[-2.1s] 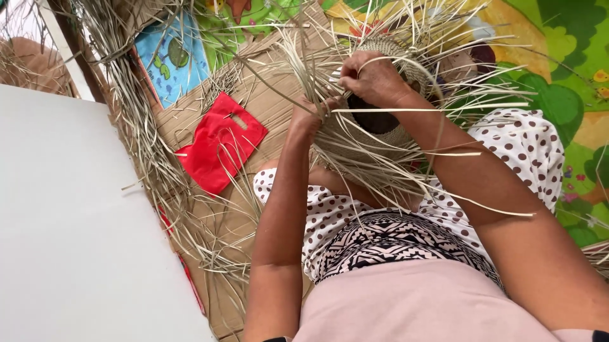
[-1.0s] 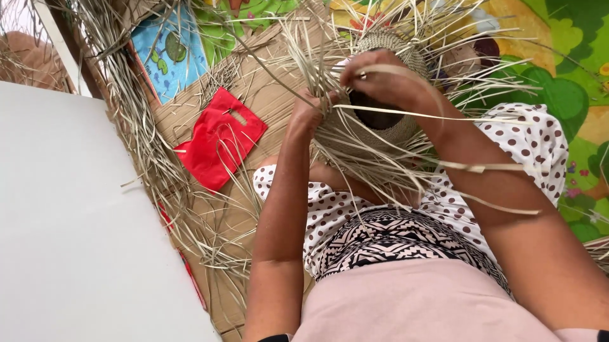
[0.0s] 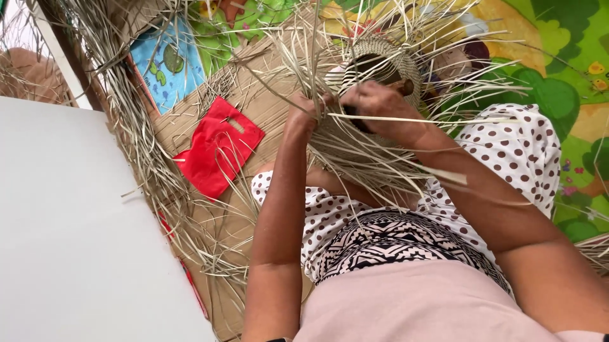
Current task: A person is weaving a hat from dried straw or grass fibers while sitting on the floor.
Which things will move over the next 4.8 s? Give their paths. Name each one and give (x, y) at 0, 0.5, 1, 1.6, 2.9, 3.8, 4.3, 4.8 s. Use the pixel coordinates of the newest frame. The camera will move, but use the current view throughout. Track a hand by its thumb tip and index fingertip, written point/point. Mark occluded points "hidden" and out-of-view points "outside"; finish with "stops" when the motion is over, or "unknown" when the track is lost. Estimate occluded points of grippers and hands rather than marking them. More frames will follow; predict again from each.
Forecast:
left hand: (336, 97)/(331, 100) (340, 97)/(335, 99) (346, 98)/(338, 98) (337, 93)/(330, 96) (357, 147)/(353, 142) (348, 94)/(336, 99) (315, 142)/(309, 136) (315, 138)/(315, 131)
right hand: (356, 108)/(347, 104) (337, 66)/(335, 65) (336, 50)/(349, 49) (348, 110)/(337, 110) (350, 84)/(352, 86) (328, 92)/(318, 91) (300, 184)/(299, 189) (394, 120)/(384, 97)

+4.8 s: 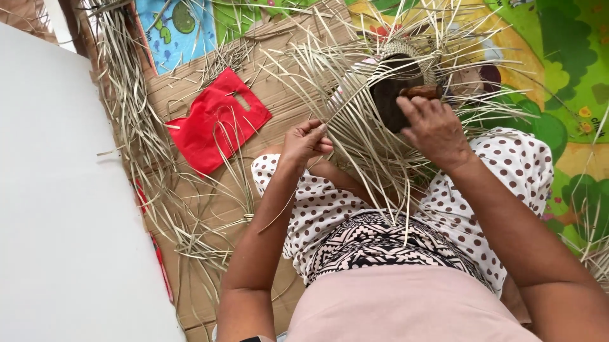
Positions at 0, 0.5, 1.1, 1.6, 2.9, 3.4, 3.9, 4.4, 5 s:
partly woven straw hat: (390, 105) (379, 108) (374, 104) (376, 101) (378, 107) stops
left hand: (323, 127)/(323, 121) (321, 130)/(324, 125) (319, 130)/(324, 129) (320, 129)/(326, 123) (324, 125)/(334, 129) (332, 131)/(329, 127) (323, 124)/(328, 126) (333, 125)/(329, 118) (327, 118)/(329, 125)
right hand: (403, 122)/(400, 98) (338, 135)/(328, 123) (314, 124)/(316, 120) (322, 126)/(319, 128) (304, 99)/(308, 95) (318, 111)/(316, 106) (327, 124)/(325, 125) (329, 128)/(335, 128) (331, 123)/(344, 123)

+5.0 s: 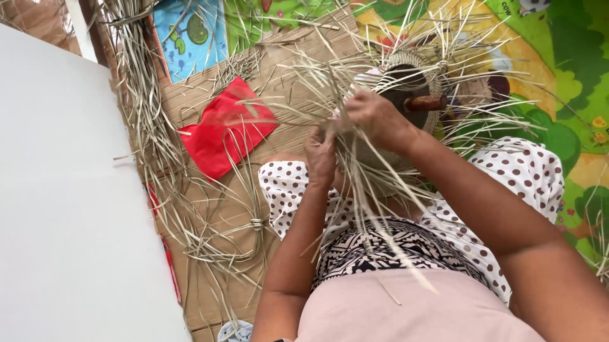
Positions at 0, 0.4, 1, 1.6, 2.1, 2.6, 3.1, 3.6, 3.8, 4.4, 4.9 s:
left hand: (337, 121)/(339, 129) (342, 122)/(344, 120) (342, 118)/(345, 128) (343, 120)/(346, 123) (340, 120)/(346, 119) (348, 119)/(350, 119) (348, 117)/(347, 118) (347, 116)/(346, 114) (353, 118)/(352, 121) (355, 110)/(351, 112) (353, 109)/(348, 107)
right hand: (341, 126)/(354, 126) (323, 101)/(322, 99) (347, 111)/(343, 114) (348, 125)/(348, 123) (346, 116)/(350, 111) (330, 99)/(332, 94) (353, 108)/(349, 109) (363, 119)/(361, 117) (358, 102)/(355, 99) (355, 109)/(362, 112) (352, 96)/(350, 92)

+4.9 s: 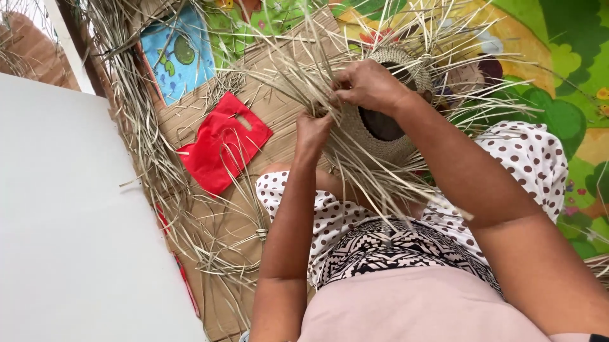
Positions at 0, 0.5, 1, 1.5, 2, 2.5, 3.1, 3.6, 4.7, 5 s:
left hand: (339, 109)/(335, 107) (341, 107)/(338, 108) (340, 110)/(337, 112) (340, 110)/(337, 109) (346, 104)/(341, 107) (339, 98)/(336, 97) (340, 100)/(337, 101) (339, 99)/(335, 102) (348, 97)/(338, 102) (345, 97)/(339, 99)
right hand: (335, 96)/(333, 92) (330, 95)/(328, 91) (351, 112)/(349, 112) (345, 97)/(342, 97) (344, 81)/(343, 82) (344, 93)/(342, 93) (346, 91)/(341, 87) (350, 83)/(341, 81) (372, 91)/(370, 94) (374, 89)/(370, 84)

